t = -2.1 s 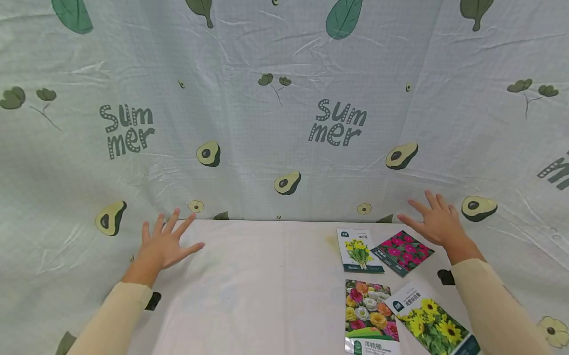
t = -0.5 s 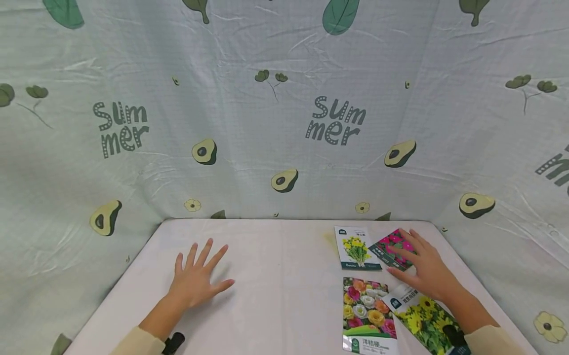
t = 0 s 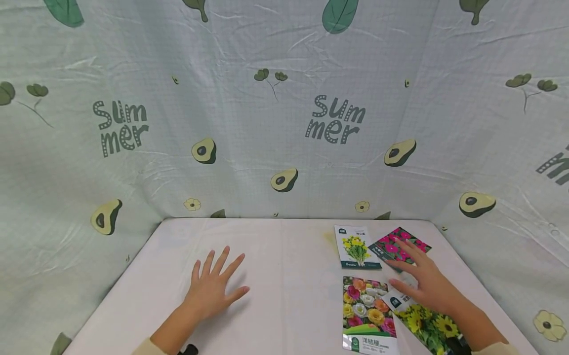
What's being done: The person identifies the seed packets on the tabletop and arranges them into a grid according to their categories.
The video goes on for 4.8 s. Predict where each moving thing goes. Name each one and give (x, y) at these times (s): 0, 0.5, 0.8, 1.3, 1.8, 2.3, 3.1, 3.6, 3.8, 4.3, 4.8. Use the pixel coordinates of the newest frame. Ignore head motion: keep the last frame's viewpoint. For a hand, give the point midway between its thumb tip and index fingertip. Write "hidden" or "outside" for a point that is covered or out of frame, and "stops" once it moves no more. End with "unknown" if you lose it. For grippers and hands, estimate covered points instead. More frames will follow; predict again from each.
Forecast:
left hand: (243, 271) (263, 282) (279, 287) (307, 301) (340, 313) (369, 310) (384, 312) stops
right hand: (384, 272) (383, 287) (389, 295) (394, 301) (398, 306) (399, 308) (396, 314) stops

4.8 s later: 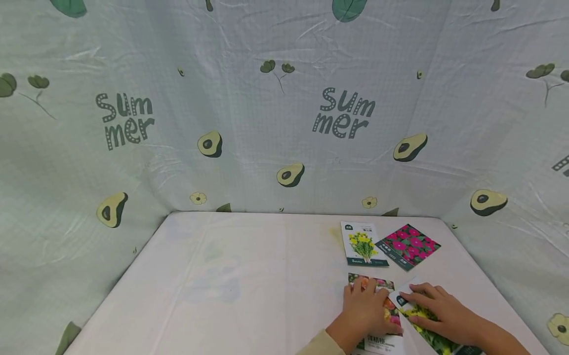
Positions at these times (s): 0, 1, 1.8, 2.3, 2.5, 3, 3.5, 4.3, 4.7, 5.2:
multicolored lisianthus flower seed packet: (374, 313) (369, 315) (359, 315) (351, 314) (348, 314) (339, 313) (334, 313) (326, 313) (321, 312) (313, 311)
left hand: (393, 312) (388, 313) (380, 314) (372, 314) (369, 314) (360, 313) (355, 312) (347, 311) (342, 310) (335, 308)

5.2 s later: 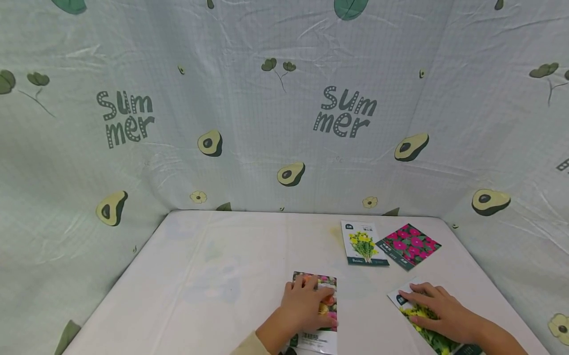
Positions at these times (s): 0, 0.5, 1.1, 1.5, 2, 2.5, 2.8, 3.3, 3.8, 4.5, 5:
multicolored lisianthus flower seed packet: (313, 311) (304, 310) (297, 309) (292, 307) (287, 306) (283, 304) (281, 305) (276, 304) (272, 303) (267, 302) (264, 302)
left hand: (335, 308) (326, 306) (317, 305) (313, 304) (307, 302) (302, 301) (300, 301) (295, 300) (292, 298) (287, 297) (283, 297)

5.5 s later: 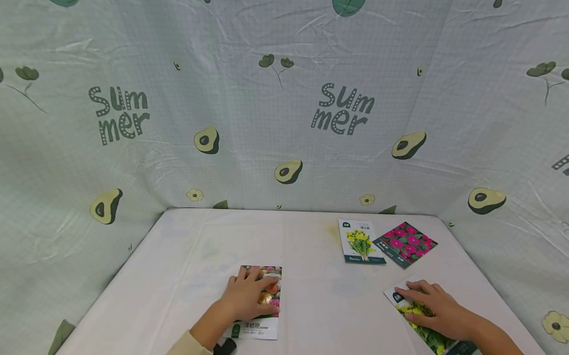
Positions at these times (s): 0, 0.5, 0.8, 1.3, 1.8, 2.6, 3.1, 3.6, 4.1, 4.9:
yellow daisy seed packet: (429, 319) (429, 319) (428, 318) (426, 318) (424, 318) (416, 317) (410, 317) (403, 317) (396, 315) (388, 314)
right hand: (395, 303) (396, 303) (396, 304) (397, 305) (395, 307) (390, 307) (384, 305) (377, 304) (370, 303) (361, 302)

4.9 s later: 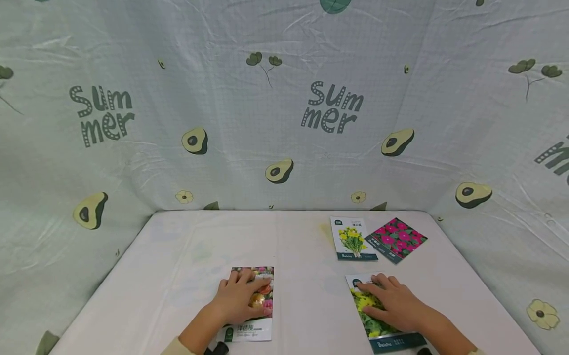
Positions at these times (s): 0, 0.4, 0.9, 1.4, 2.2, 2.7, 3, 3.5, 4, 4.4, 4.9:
yellow daisy seed packet: (380, 310) (376, 308) (369, 307) (363, 305) (348, 304) (344, 303) (340, 302) (333, 303) (326, 302) (322, 301) (318, 299)
right hand: (354, 299) (350, 299) (343, 297) (337, 296) (325, 294) (321, 293) (318, 293) (310, 292) (304, 292) (300, 291) (296, 290)

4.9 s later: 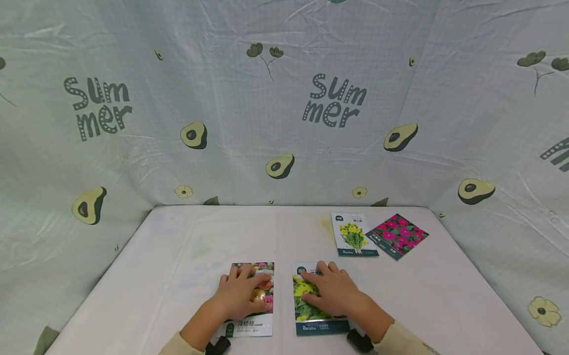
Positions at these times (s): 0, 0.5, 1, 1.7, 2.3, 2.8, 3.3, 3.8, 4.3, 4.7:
right hand: (296, 286) (292, 286) (290, 286) (289, 285) (288, 286) (288, 287) (289, 285) (302, 268) (324, 244) (336, 229)

